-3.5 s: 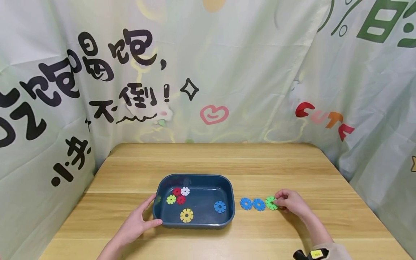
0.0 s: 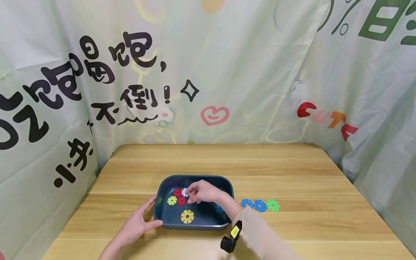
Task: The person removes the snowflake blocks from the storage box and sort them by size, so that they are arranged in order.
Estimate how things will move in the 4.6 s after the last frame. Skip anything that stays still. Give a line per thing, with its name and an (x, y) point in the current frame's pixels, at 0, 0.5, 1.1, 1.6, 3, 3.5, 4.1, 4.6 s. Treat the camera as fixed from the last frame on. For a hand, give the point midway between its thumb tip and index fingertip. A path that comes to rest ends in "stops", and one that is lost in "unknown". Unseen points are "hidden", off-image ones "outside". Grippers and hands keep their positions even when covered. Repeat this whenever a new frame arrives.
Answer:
yellow snowflake block: (187, 217) (187, 217) (187, 217) (187, 213) (188, 207) (193, 196) (213, 181) (239, 177)
right hand: (190, 200) (190, 211) (191, 217) (192, 214) (193, 206) (199, 194) (220, 180) (246, 178)

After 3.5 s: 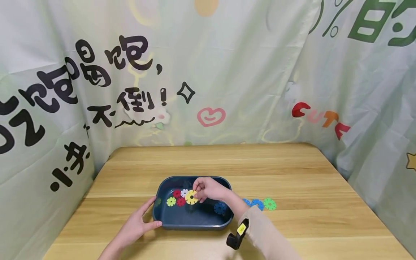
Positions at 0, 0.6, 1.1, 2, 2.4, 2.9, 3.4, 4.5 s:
yellow snowflake block: (191, 197) (211, 182) (236, 177) (277, 191) (283, 197) (283, 202) stops
right hand: (196, 195) (217, 181) (243, 178) (284, 191) (290, 197) (291, 203) stops

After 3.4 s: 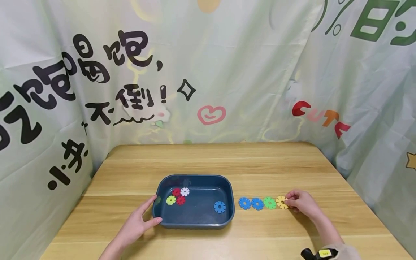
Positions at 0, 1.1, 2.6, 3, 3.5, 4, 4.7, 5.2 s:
right hand: (290, 203) (290, 201) (265, 177) (245, 176) (221, 183) (215, 195) (220, 209) (217, 209)

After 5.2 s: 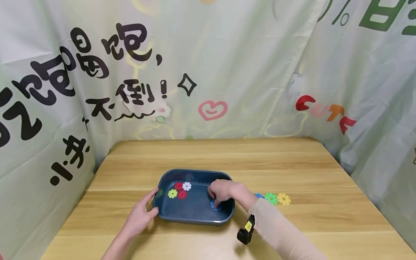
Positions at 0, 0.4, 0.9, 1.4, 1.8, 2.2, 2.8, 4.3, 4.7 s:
blue snowflake block: (215, 204) (211, 205) (211, 206) (206, 204) (203, 186) (208, 183) (222, 179) (291, 181) (298, 193)
right hand: (218, 205) (214, 204) (215, 206) (210, 201) (207, 184) (213, 181) (228, 176) (299, 181) (304, 193)

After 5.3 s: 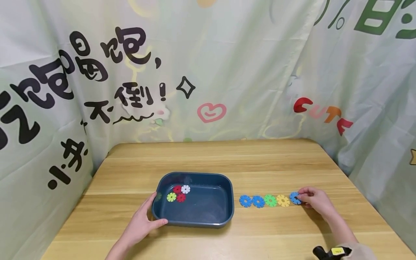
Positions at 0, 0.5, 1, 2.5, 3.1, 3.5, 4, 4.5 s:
right hand: (303, 197) (303, 197) (303, 198) (301, 194) (279, 177) (251, 169) (211, 173) (191, 179)

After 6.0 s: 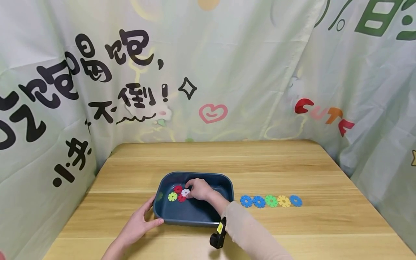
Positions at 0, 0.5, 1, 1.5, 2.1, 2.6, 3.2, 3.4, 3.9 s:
small white snowflake block: (186, 193) (186, 196) (186, 197) (188, 193) (203, 184) (224, 178) (256, 178) (267, 179) (293, 186)
right hand: (188, 195) (189, 197) (190, 196) (192, 192) (207, 183) (229, 178) (263, 179) (273, 180) (300, 186)

